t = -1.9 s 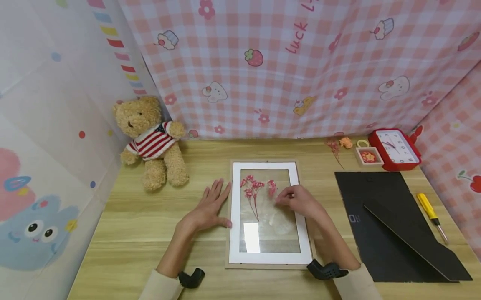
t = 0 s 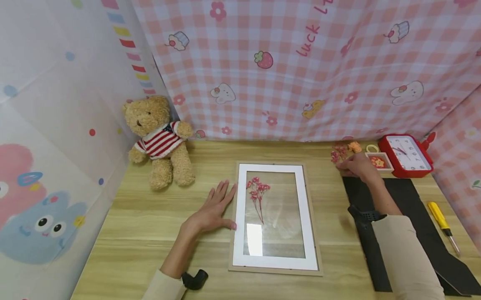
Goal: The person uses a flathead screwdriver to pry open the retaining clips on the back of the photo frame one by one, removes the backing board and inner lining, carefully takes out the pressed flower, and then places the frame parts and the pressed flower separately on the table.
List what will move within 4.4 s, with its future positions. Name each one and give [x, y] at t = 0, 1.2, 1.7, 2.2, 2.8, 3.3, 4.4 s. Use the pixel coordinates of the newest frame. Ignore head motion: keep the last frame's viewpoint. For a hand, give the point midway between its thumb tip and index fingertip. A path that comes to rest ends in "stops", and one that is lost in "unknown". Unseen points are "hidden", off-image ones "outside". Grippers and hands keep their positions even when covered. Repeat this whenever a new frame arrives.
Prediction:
large branched pink pressed flower sprig: [257, 192] [257, 191] [256, 189] [256, 189] [267, 177] [305, 159] [322, 153]
right hand: [334, 168] [260, 213] [263, 211] [260, 215] [271, 200] [305, 183] [324, 171]

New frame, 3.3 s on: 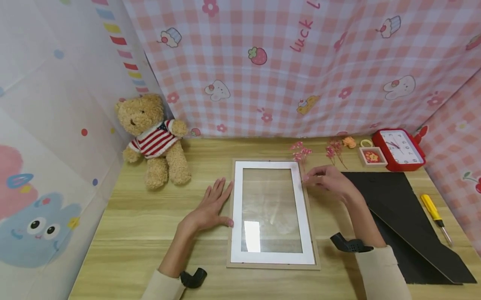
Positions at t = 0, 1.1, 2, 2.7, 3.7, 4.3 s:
large branched pink pressed flower sprig: [301, 155] [317, 149] stops
white rectangular mat board: [272, 211] [272, 211] [272, 211] [261, 210] [260, 208] [267, 204]
light wooden photo frame: [272, 212] [272, 212] [272, 211] [261, 211] stops
clear plastic pane: [272, 211] [272, 211] [271, 211] [261, 210] stops
right hand: [301, 179] [320, 167] [300, 180] [290, 183] [291, 196] [299, 194]

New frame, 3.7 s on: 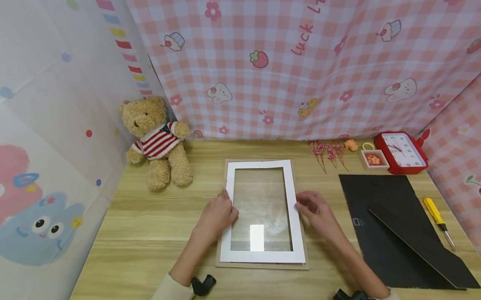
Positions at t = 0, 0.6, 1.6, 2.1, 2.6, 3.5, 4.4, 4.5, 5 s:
white rectangular mat board: [261, 210] [268, 206] [340, 217] [347, 221] [345, 223] stops
left hand: [226, 196] [233, 198] [294, 209] [301, 211] [301, 215] [217, 195] [222, 198] stops
right hand: [292, 198] [300, 196] [372, 210] [379, 211] [375, 214] [315, 204] [290, 208] stops

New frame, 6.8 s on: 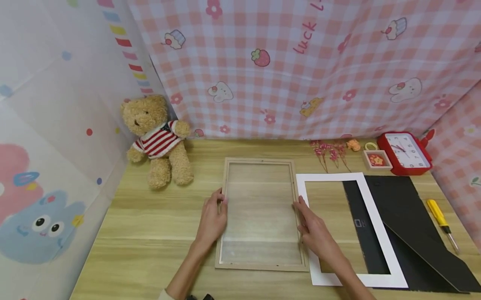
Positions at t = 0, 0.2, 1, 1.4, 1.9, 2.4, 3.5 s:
clear plastic pane: [261, 212] [261, 212] [258, 209] [250, 208] [238, 210] [211, 233] hidden
left hand: [226, 198] [226, 198] [221, 198] [215, 199] [203, 194] [173, 219] unknown
right hand: [293, 212] [293, 212] [293, 213] [285, 215] [275, 221] [245, 248] unknown

